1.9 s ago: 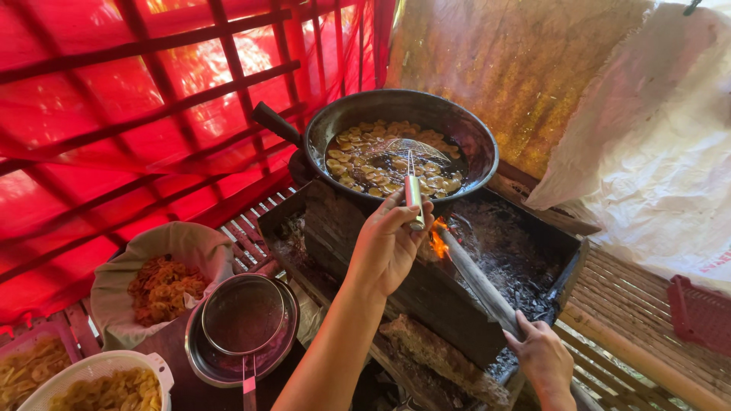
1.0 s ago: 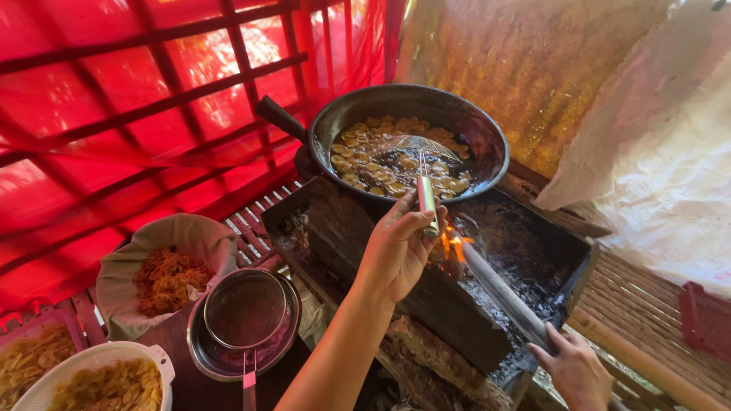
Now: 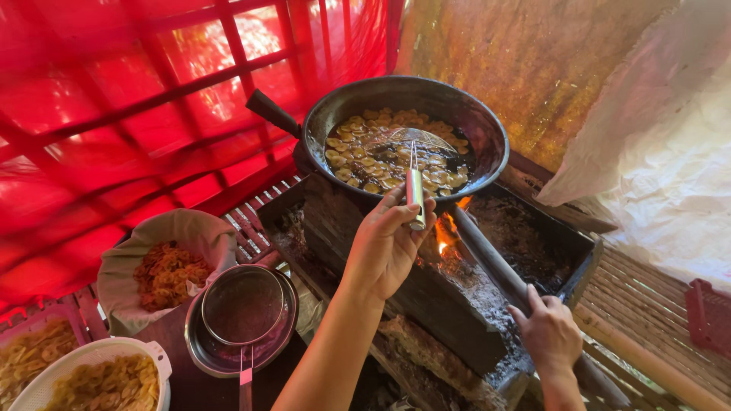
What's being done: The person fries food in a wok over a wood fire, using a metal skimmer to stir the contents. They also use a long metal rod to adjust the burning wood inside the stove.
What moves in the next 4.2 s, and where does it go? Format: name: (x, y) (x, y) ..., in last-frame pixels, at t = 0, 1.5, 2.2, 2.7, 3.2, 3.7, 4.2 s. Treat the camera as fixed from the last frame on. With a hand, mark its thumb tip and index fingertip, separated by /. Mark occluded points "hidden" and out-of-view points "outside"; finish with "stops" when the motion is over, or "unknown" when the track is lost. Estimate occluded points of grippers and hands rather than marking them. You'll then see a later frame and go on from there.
long metal rod: (521, 297) (550, 314) (511, 310) (536, 299) (501, 306) (544, 352) (522, 337)
left hand: (413, 207)/(417, 182) (407, 203)/(411, 180) (406, 204)/(411, 178) (408, 205)/(411, 179) (416, 209)/(417, 181) (419, 206)/(420, 179) (430, 210)/(429, 179)
right hand: (507, 310)/(530, 287) (544, 331)/(561, 306) (494, 314)/(510, 295) (522, 311)/(540, 282) (486, 311)/(504, 288) (557, 384)/(578, 357) (517, 352)/(541, 334)

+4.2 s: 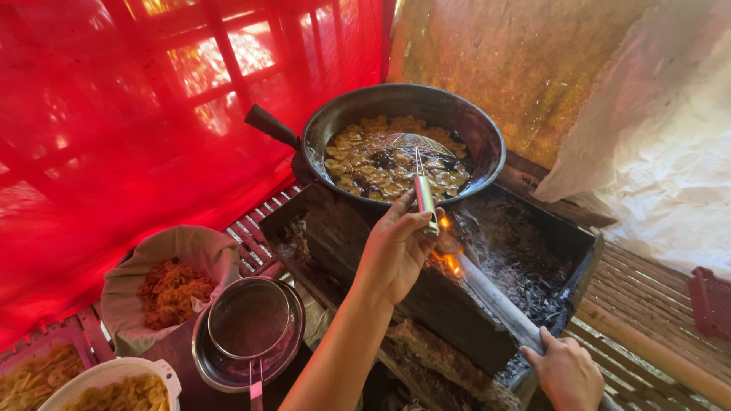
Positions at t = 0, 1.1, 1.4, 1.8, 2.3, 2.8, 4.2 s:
wire mesh skimmer: (418, 162) (405, 164) (407, 164) (408, 162) (403, 165) (400, 161) (397, 138)
long metal rod: (525, 331) (503, 303) (495, 281) (498, 264) (496, 293) (482, 299) (506, 379)
left hand: (425, 214)/(422, 183) (409, 215)/(412, 188) (413, 220)/(411, 190) (416, 222)/(411, 190) (404, 221)/(405, 195) (400, 220)/(401, 190) (371, 231)/(400, 231)
right hand: (522, 346)/(544, 327) (491, 311)/(502, 288) (483, 291)/(492, 268) (483, 274)/(491, 247) (513, 322)/(519, 288) (505, 334)/(494, 302) (427, 168)/(443, 168)

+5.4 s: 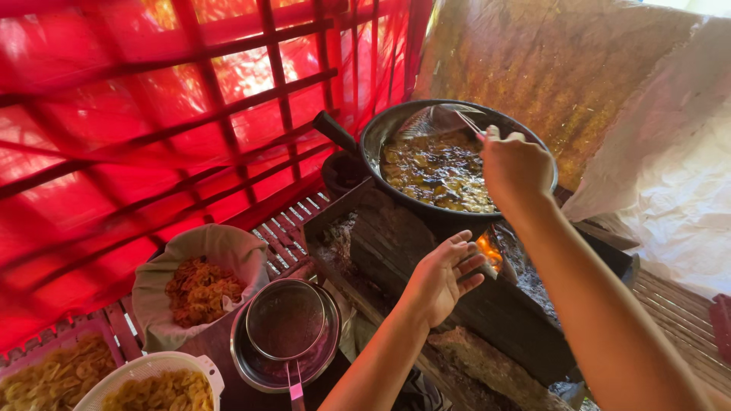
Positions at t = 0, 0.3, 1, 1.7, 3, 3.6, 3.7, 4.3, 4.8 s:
wire mesh skimmer: (456, 119) (442, 123) (540, 167) (485, 138) (520, 147) (496, 160) (493, 152) (461, 105) (459, 142)
left hand: (460, 245)/(467, 232) (460, 245)/(469, 234) (498, 258)/(510, 245) (499, 226)/(500, 214) (502, 240)/(511, 233) (497, 257)/(504, 242) (495, 255)/(503, 242) (470, 242)/(482, 233) (480, 252)/(492, 244)
right hand: (490, 146)/(497, 130) (477, 151)/(480, 143) (613, 208)/(618, 188) (519, 184)/(526, 163) (597, 189)/(596, 163) (533, 196)/(538, 179) (528, 192)/(533, 172) (484, 150)/(493, 133) (499, 179)/(500, 164)

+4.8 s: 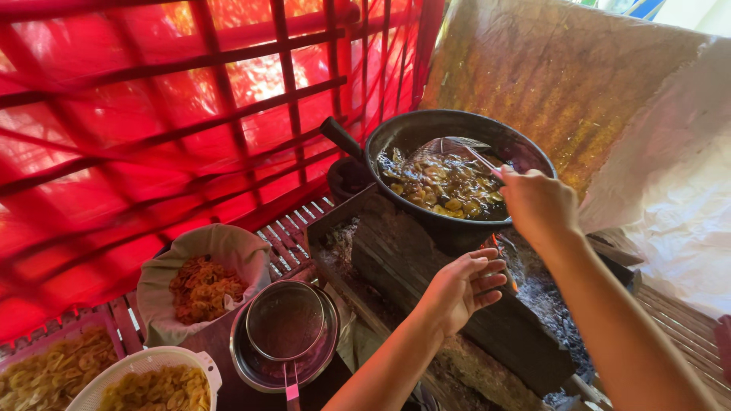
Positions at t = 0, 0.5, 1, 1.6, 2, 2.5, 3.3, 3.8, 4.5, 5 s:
wire mesh skimmer: (464, 151) (523, 164) (513, 174) (482, 134) (468, 139) (491, 161) (492, 173) (477, 128) (477, 155) (534, 191)
left hand: (480, 260)/(494, 252) (493, 264)/(507, 256) (497, 261)/(512, 255) (491, 267)/(506, 262) (491, 264)/(504, 258) (500, 266)/(514, 262) (512, 248)/(512, 231) (495, 250)/(501, 237) (495, 255)/(504, 245) (529, 269)/(543, 260)
right hand: (502, 189)/(504, 174) (606, 214)/(610, 180) (557, 212)/(566, 200) (524, 191)/(529, 169) (494, 181)/(501, 167) (544, 196)/(546, 181) (524, 212)/(530, 204) (509, 176)/(515, 158) (527, 188)/(526, 171) (614, 219)/(614, 204)

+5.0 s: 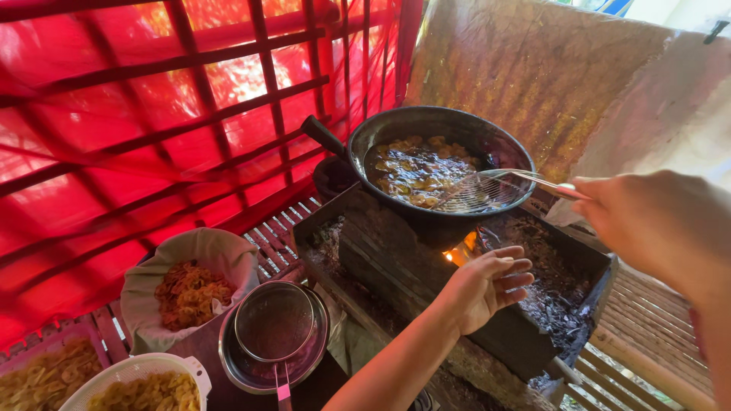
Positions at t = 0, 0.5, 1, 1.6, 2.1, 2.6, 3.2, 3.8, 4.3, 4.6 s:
wire mesh skimmer: (506, 183) (473, 153) (450, 127) (475, 160) (483, 178) (454, 149) (418, 136) (485, 159) (489, 169) (470, 146)
left hand: (505, 260)/(519, 250) (487, 261)/(501, 252) (469, 254)/(482, 246) (492, 264)/(508, 256) (492, 272)/(509, 264) (470, 271)/(487, 262) (457, 266)/(472, 257) (489, 279)/(506, 274) (501, 268)/(512, 259) (494, 261)/(502, 249)
right hand: (581, 207)/(581, 193) (516, 194)/(520, 179) (473, 163)/(480, 152) (535, 180)/(544, 177) (520, 207)/(528, 200) (488, 188)/(491, 172) (451, 179)/(450, 162) (569, 215)/(552, 190) (535, 210)/(534, 192) (509, 189)/(511, 171)

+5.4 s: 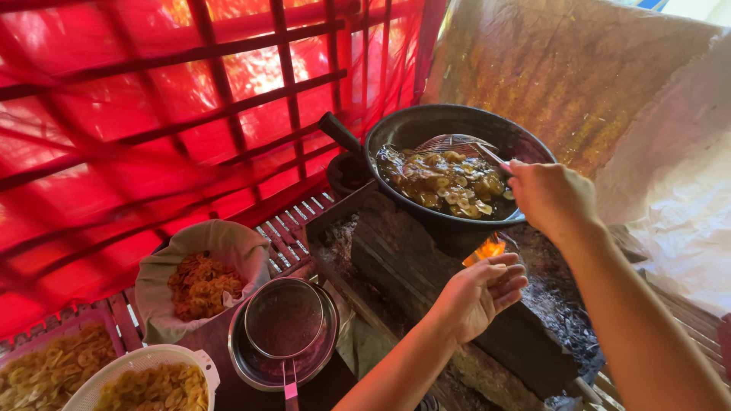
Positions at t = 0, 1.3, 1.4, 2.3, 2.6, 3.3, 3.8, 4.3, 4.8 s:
wire mesh skimmer: (468, 148) (492, 150) (491, 141) (452, 160) (511, 160) (504, 171) (484, 129) (464, 118) (486, 163)
left hand: (498, 268)/(512, 258) (500, 279)/(517, 270) (495, 277)/(512, 267) (503, 286)/(521, 277) (510, 290)/(530, 282) (509, 290)/(525, 281) (510, 238)/(510, 225) (497, 215)/(505, 210) (512, 249)/(522, 240)
right hand: (511, 180)/(509, 171) (537, 199)/(540, 181) (538, 193)/(542, 175) (531, 190)/(506, 176) (604, 198)/(589, 187) (545, 224)/(550, 199) (519, 175)/(524, 155) (487, 162)/(491, 148) (537, 196)/(535, 184)

